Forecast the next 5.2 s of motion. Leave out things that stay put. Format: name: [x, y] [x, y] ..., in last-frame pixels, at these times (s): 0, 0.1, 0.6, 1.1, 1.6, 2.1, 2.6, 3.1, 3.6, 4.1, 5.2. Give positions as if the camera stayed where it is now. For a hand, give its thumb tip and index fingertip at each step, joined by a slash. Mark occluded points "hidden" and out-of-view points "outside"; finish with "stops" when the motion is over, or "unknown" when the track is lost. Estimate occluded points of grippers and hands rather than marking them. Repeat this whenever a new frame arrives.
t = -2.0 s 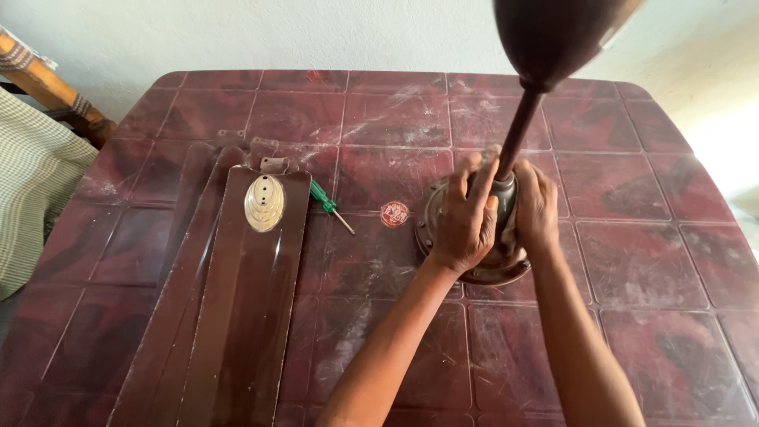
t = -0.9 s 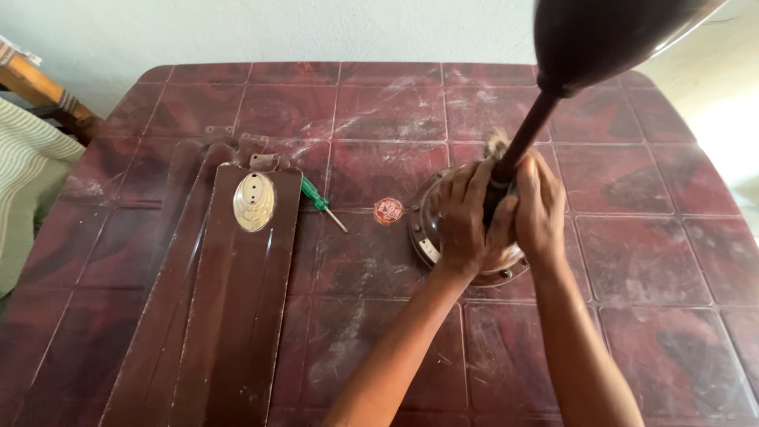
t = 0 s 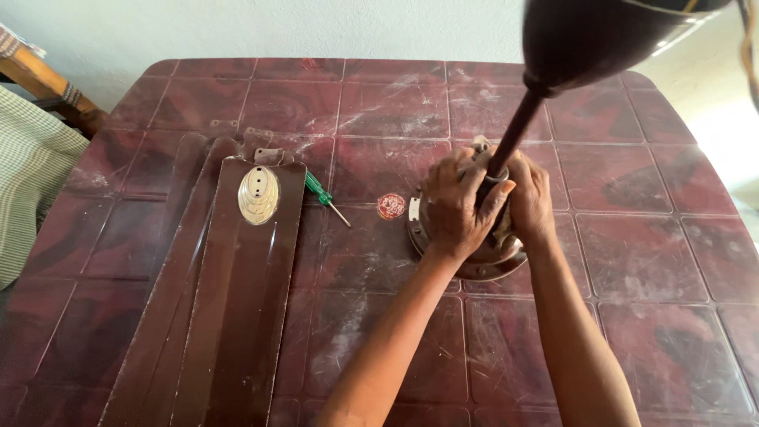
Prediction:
brown ceiling fan motor with downrod: [490, 187] [482, 188] [471, 188] [465, 184] [461, 185] [461, 177] [457, 180] [466, 177] [461, 181] [459, 179] [455, 177]
small beige rag: [502, 228] [492, 230] [498, 203] [505, 170] [473, 240] [482, 218] [486, 181] [481, 229] [481, 220] [491, 224] [486, 231]
left hand: [512, 183]/[486, 149] [501, 183]/[475, 146] [495, 179]/[473, 151] [488, 176]/[458, 161] [488, 179]/[450, 156] [473, 176]/[449, 145] [464, 175]/[454, 149] [486, 178]/[451, 143] [492, 178]/[460, 149] [473, 177]/[463, 153] [482, 180]/[426, 147]
right hand: [512, 152]/[490, 153] [515, 167]/[496, 155] [500, 162]/[482, 167] [492, 214]/[504, 180] [503, 182]/[491, 169] [501, 148]/[471, 157] [490, 201]/[489, 175] [492, 213]/[498, 184] [488, 180]/[481, 160] [489, 175]/[483, 156] [497, 219]/[492, 192]

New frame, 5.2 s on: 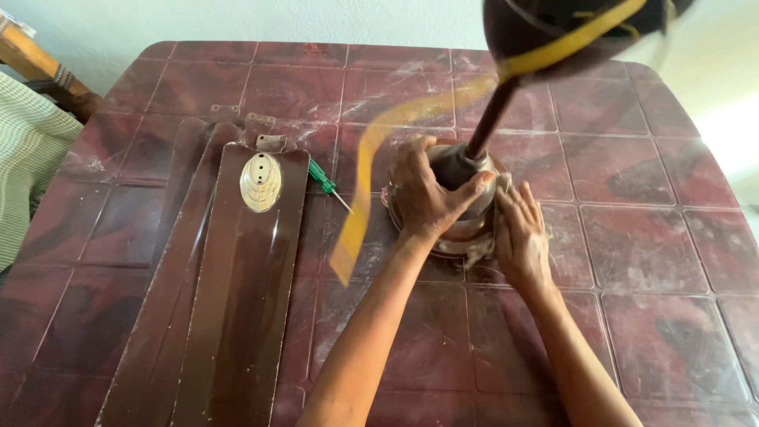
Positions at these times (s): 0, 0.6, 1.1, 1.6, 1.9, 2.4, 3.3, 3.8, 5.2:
small beige rag: [493, 225] [496, 232] [508, 217] [492, 236] [494, 235] [504, 219] [492, 240] [513, 213] [489, 197]
left hand: [490, 174]/[433, 140] [473, 175]/[436, 137] [471, 159]/[446, 132] [436, 146]/[435, 158] [445, 148]/[441, 144] [490, 181]/[441, 123] [501, 172]/[469, 135] [500, 181]/[488, 142] [491, 179]/[461, 142]
right hand: [505, 213]/[500, 186] [500, 183]/[494, 162] [494, 158]/[485, 144] [500, 183]/[493, 161] [504, 181]/[496, 161] [499, 156]/[489, 141] [507, 203]/[506, 177] [493, 154]/[481, 153] [513, 163]/[508, 154]

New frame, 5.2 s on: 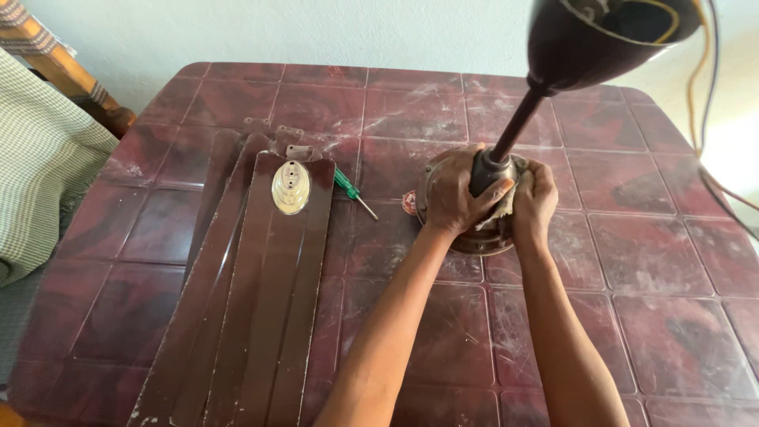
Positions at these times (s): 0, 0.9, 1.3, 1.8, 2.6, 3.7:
brown ceiling fan motor with downrod: [486, 173] [490, 171] [491, 172] [489, 171] [491, 178] [502, 170]
small beige rag: [505, 202] [498, 220] [509, 215] [505, 212] [523, 183] [506, 236]
left hand: [511, 181]/[482, 147] [485, 177]/[469, 144] [492, 190]/[454, 149] [482, 189]/[457, 153] [480, 189]/[460, 153] [517, 209]/[480, 146]
right hand: [530, 169]/[525, 161] [484, 208]/[524, 176] [487, 206]/[524, 183] [530, 187]/[532, 184] [487, 228]/[526, 193] [532, 226]/[540, 195]

